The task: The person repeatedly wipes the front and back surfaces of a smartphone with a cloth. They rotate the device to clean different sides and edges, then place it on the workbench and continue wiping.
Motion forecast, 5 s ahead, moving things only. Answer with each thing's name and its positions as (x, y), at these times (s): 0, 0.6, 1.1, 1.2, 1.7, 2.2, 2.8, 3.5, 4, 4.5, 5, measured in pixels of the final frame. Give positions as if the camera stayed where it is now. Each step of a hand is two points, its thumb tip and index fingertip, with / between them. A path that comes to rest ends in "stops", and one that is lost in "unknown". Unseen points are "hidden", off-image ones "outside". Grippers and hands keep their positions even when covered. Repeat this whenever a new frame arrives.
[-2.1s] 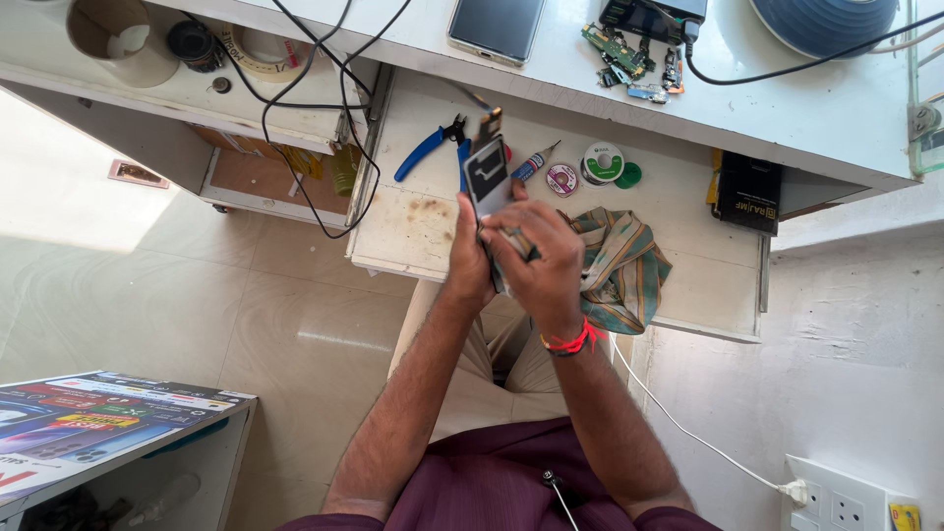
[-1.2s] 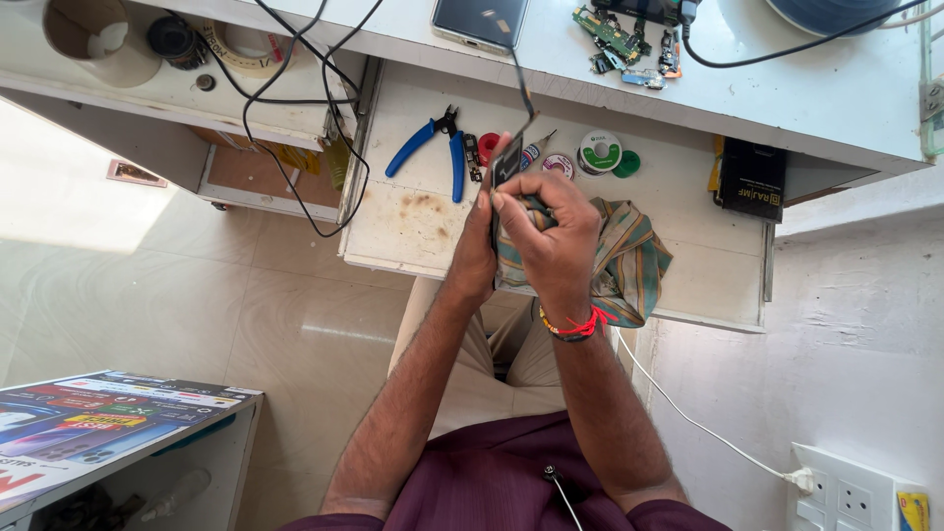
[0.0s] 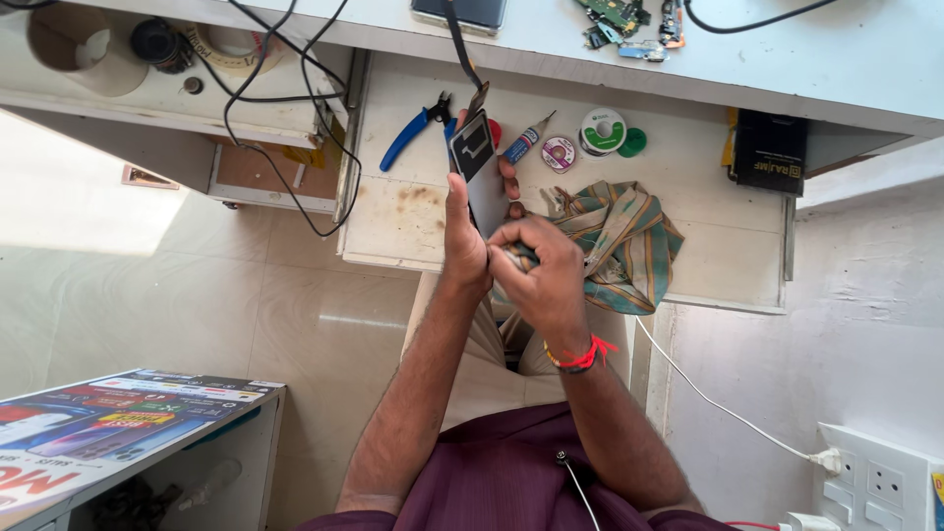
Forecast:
phone display panel with flex cable: (481, 184) (475, 176) (471, 181) (469, 182) (471, 190) (474, 188) (507, 197) (541, 214) (510, 204) (510, 204) (537, 221)
striped teal and beige cloth: (614, 246) (616, 244) (609, 246) (609, 246) (619, 245) (629, 241) (636, 235) (646, 242) (641, 234) (635, 243) (650, 251)
left hand: (445, 174)/(492, 148) (454, 169)/(474, 121) (427, 171)/(484, 151) (420, 174)/(479, 149) (405, 175)/(483, 146) (411, 173)/(488, 146) (516, 187)/(528, 164) (549, 207)/(553, 205) (516, 195)/(520, 186) (515, 195)/(521, 185) (543, 213)/(551, 202)
right hand: (493, 249)/(499, 241) (473, 154)/(476, 151) (499, 270)/(503, 262) (499, 274)/(504, 264) (526, 257)/(529, 250) (526, 252)/(529, 245) (558, 237)/(554, 233) (590, 161)/(585, 159) (557, 223)/(557, 228) (565, 266)/(564, 264) (582, 168)/(579, 171)

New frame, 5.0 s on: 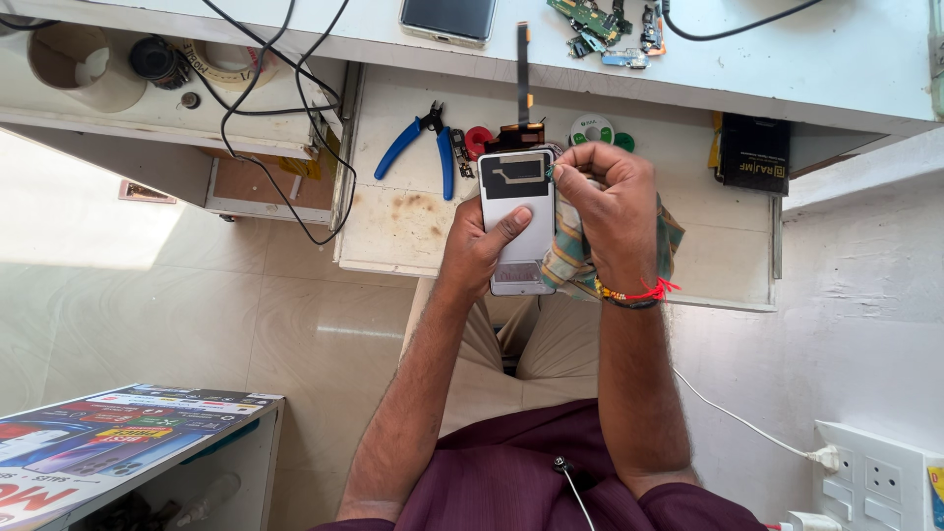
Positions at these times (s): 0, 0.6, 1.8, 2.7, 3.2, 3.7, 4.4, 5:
phone display panel with flex cable: (519, 221) (487, 197) (454, 215) (464, 218) (473, 209) (468, 212) (479, 269) (487, 255)
striped teal and beige cloth: (627, 243) (611, 233) (575, 223) (583, 215) (582, 215) (573, 215) (576, 216) (584, 217)
left hand: (524, 213)/(532, 203) (495, 192)/(494, 182) (419, 192)/(457, 139) (439, 188)/(480, 168) (453, 180)/(488, 151) (432, 180)/(460, 139) (443, 167)/(450, 132) (460, 173)/(467, 138)
right hand: (557, 167)/(555, 170) (546, 291)/(548, 287) (460, 308)/(452, 225) (459, 258)/(465, 178) (457, 223)/(476, 143) (461, 225)/(465, 156) (450, 202)/(454, 135) (504, 153)/(478, 129)

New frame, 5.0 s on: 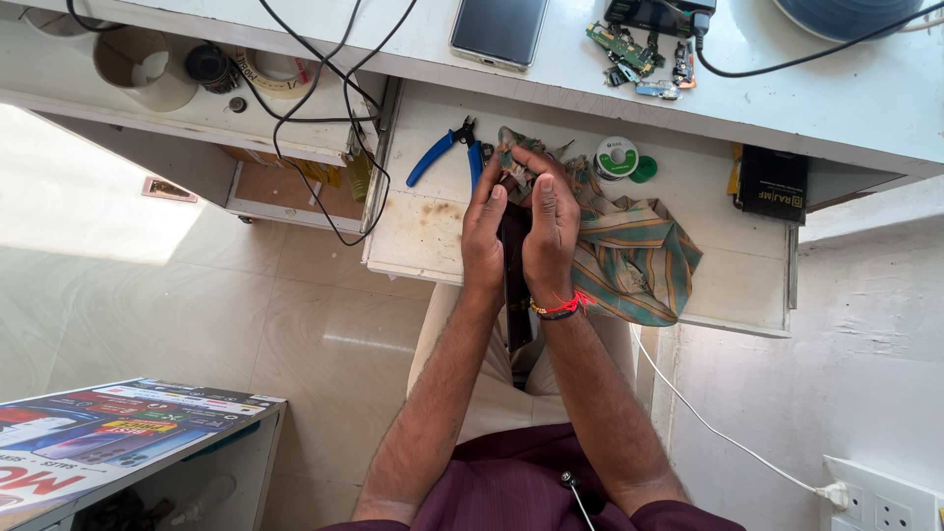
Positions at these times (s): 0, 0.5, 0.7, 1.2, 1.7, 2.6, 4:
phone display panel with flex cable: (515, 273) (509, 276) (511, 278) (516, 286) (493, 254) (561, 260) (544, 258)
striped teal and beige cloth: (617, 243) (615, 247) (623, 249) (621, 224) (613, 268) (653, 252) (652, 266)
left hand: (497, 192)/(504, 159) (498, 197)/(496, 160) (505, 203)/(502, 152) (492, 223)/(493, 174) (473, 230)/(458, 193) (557, 240)/(508, 178) (537, 237)/(543, 214)
right hand: (545, 177)/(518, 152) (511, 186)/(508, 169) (548, 183)/(548, 172) (634, 208)/(644, 180) (503, 327)/(518, 252) (594, 191)/(587, 187) (570, 202)/(559, 205)

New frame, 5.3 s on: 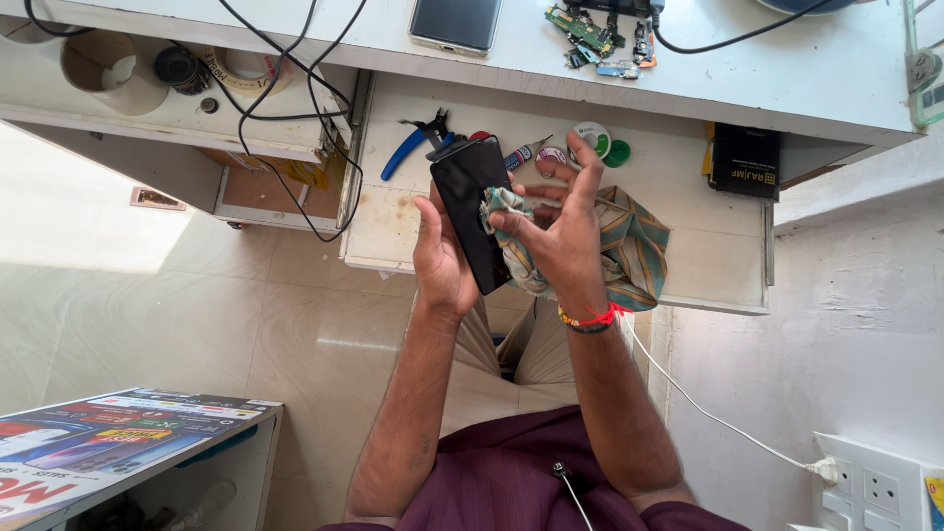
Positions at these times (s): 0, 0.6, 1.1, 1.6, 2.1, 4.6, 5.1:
phone display panel with flex cable: (475, 214) (451, 197) (443, 191) (437, 191) (439, 207) hidden hidden
striped teal and beige cloth: (612, 248) (608, 246) (594, 247) (580, 245) (610, 244) (665, 246) (642, 244)
left hand: (413, 198)/(468, 157) (395, 191)/(445, 147) (389, 181)/(443, 151) (396, 197)/(456, 164) (387, 191)/(444, 156) unknown
right hand: (490, 221)/(571, 138) (494, 238)/(496, 219) (483, 266)/(475, 222) (439, 299)/(438, 205) (473, 268)/(453, 232) (600, 245)/(582, 231) (583, 241)/(570, 226)

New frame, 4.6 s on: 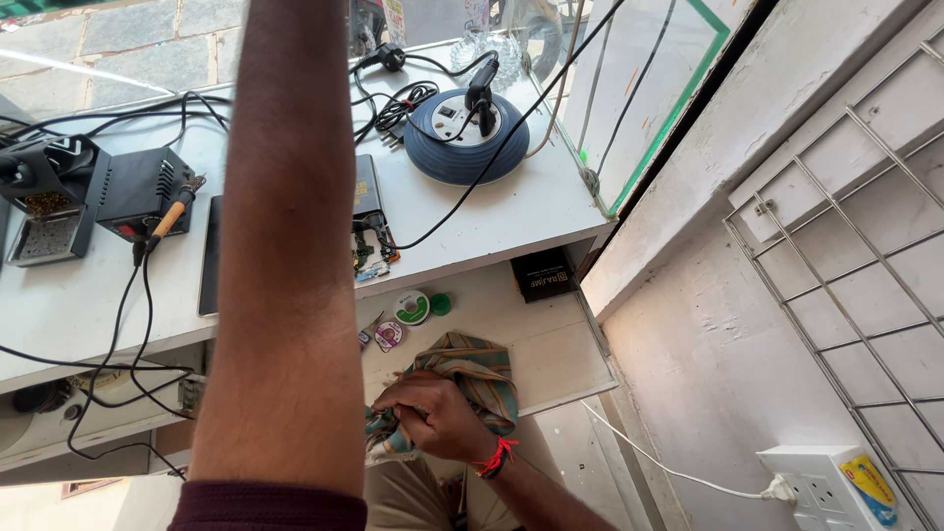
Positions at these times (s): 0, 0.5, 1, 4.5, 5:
striped teal and beige cloth: (460, 383) (444, 388) (439, 391) (445, 405) (449, 408)

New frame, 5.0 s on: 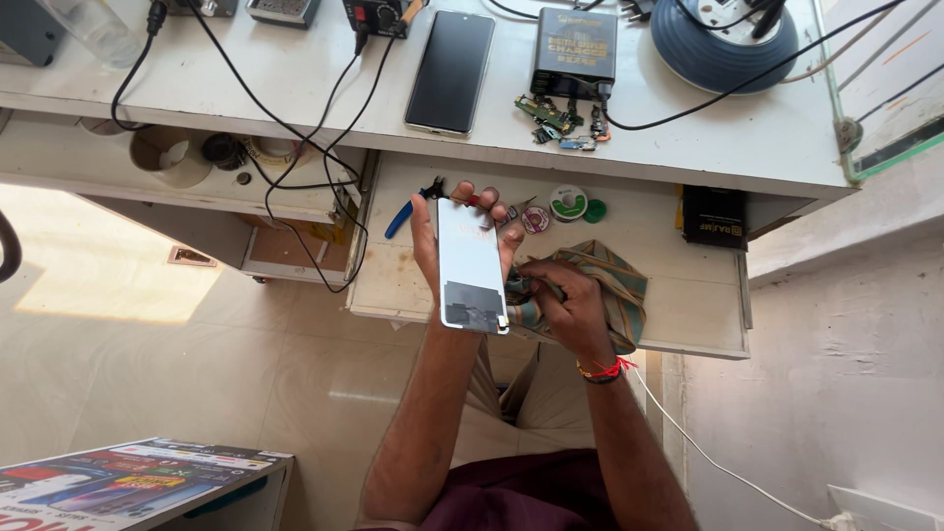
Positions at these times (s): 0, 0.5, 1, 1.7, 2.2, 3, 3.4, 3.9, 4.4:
phone display panel with folded flex cable: (470, 265) (467, 264) (464, 260) (478, 245) (469, 247) stops
left hand: (421, 203)/(465, 196) (431, 210)/(469, 176) (430, 211)/(464, 177) (433, 227)/(496, 188) (449, 233)/(489, 196) (451, 239)/(483, 200) (473, 260)/(490, 210) (465, 250)/(487, 205) (468, 246)/(490, 206)
right hand: (539, 285)/(526, 272) (530, 270)/(523, 253) (533, 278)/(537, 286) (511, 306)/(522, 284) (513, 287)/(518, 273) (516, 294)/(518, 283) (511, 289)/(514, 280) (511, 304)/(512, 296) (502, 304)/(507, 289)

